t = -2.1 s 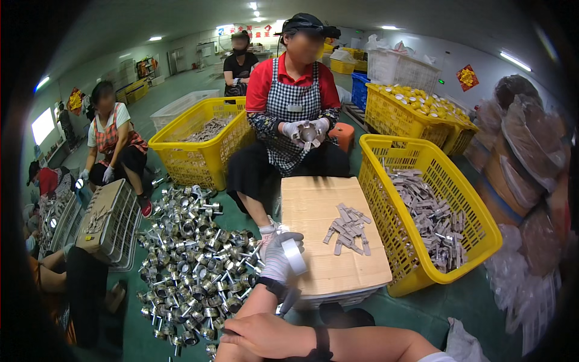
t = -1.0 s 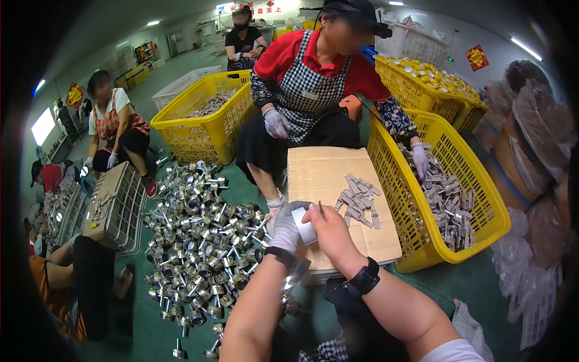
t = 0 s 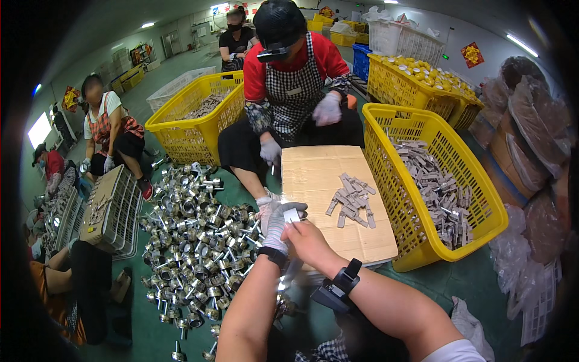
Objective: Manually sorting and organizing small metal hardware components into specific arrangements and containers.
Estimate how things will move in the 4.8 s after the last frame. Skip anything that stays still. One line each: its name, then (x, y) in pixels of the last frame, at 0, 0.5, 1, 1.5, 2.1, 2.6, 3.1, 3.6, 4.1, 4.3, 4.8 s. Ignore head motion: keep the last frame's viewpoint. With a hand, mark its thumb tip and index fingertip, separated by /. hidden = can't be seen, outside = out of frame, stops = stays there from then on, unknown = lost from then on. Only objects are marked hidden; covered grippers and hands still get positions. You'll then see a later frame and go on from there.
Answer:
white tape roll: (291, 216) (288, 216) (293, 217) (283, 218) (280, 219) (296, 216) (305, 211) (299, 275) (301, 283) (302, 285) (308, 287)
left hand: (292, 207)/(303, 206) (287, 204)/(298, 206) (292, 206)/(304, 208) (282, 206)/(295, 208) (270, 207)/(284, 209) (294, 208)/(306, 207) (305, 200)/(313, 197) (299, 256)/(309, 256) (301, 269)/(309, 270) (302, 272)/(308, 274) (308, 270)/(310, 272)
right hand: (287, 226)/(286, 238) (284, 227)/(285, 240) (288, 227)/(288, 237) (279, 227)/(280, 240) (272, 232)/(275, 240) (289, 226)/(290, 240) (298, 225)/(299, 238) (297, 301)/(301, 310) (293, 303)/(296, 313) (295, 305)/(300, 313) (305, 317)/(314, 314)

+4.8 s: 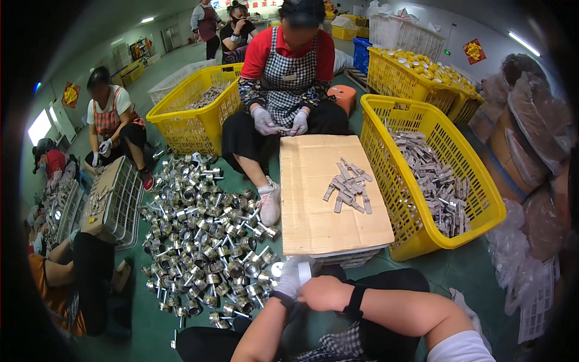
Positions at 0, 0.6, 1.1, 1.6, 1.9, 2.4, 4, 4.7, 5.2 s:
right hand: (301, 301)/(310, 298) (278, 317)/(277, 315) (283, 316)/(277, 313) (283, 312)/(277, 310) (283, 312)/(280, 310) (285, 310)/(284, 309) (246, 317)/(251, 316) (256, 313)/(264, 312) (255, 313)/(262, 311)

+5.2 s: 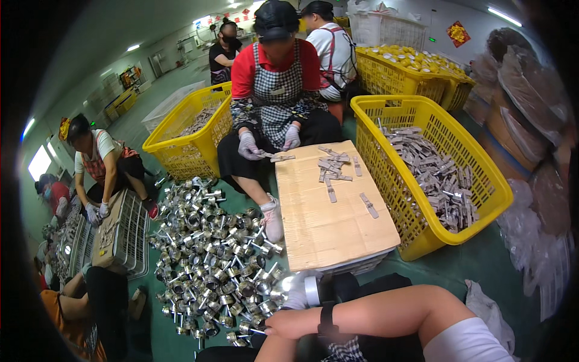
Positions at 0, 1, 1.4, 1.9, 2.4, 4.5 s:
white tape roll: (312, 291) (312, 291) (311, 291) (311, 291) (311, 292) (306, 277)
left hand: (320, 272)/(325, 273) (311, 276)/(316, 277) (306, 273)/(311, 274) (307, 271)/(313, 272) (310, 268)/(316, 269) (295, 263)/(298, 261)
right hand: (266, 332)/(274, 329) (276, 338)/(280, 331) (284, 335)/(283, 332) stops

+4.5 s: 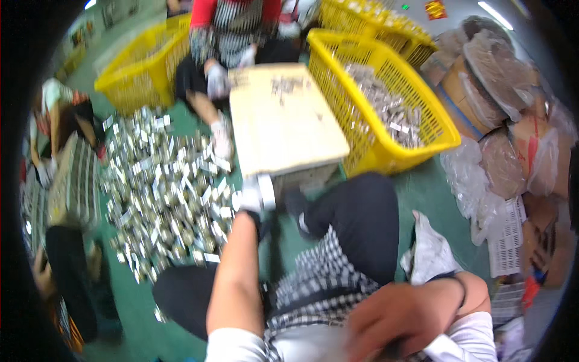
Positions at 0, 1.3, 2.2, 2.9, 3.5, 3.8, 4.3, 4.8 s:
white tape roll: (266, 192) (266, 200) (269, 197) (268, 199) (267, 200) (266, 196) (273, 196) (273, 202)
left hand: (256, 177)/(259, 176) (267, 185)/(270, 184) (270, 177)/(274, 178) (271, 180)/(272, 181) (266, 182)/(270, 183) (266, 179)/(269, 180) (270, 174)/(274, 175) (274, 186)/(277, 185)
right hand: outside outside outside outside outside outside (243, 276)/(238, 263) (267, 244)/(263, 241)

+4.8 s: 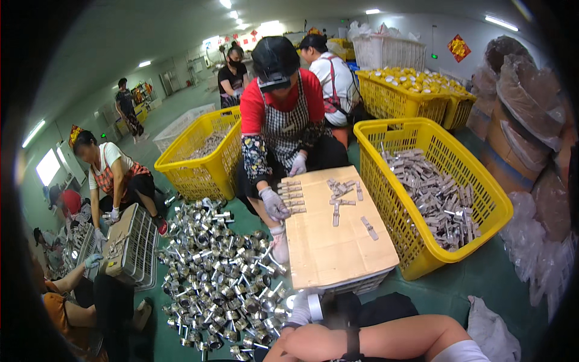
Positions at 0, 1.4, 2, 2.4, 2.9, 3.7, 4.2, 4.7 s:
right hand: (296, 355)/(293, 351) (276, 349)/(273, 346) (272, 355)/(273, 354) (277, 359)/(273, 355) (276, 358)/(274, 354) (276, 353)/(276, 350) unknown

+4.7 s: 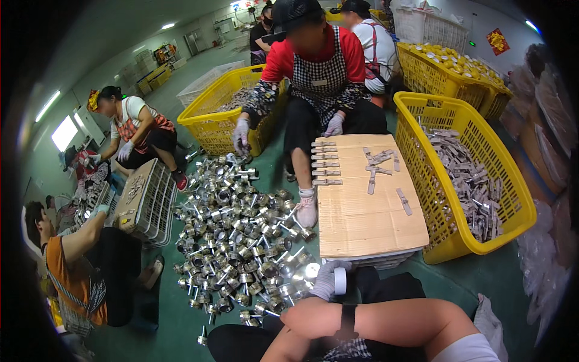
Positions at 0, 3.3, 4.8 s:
right hand: (301, 325)/(299, 324) (298, 325)/(298, 322) (317, 327)/(316, 323)

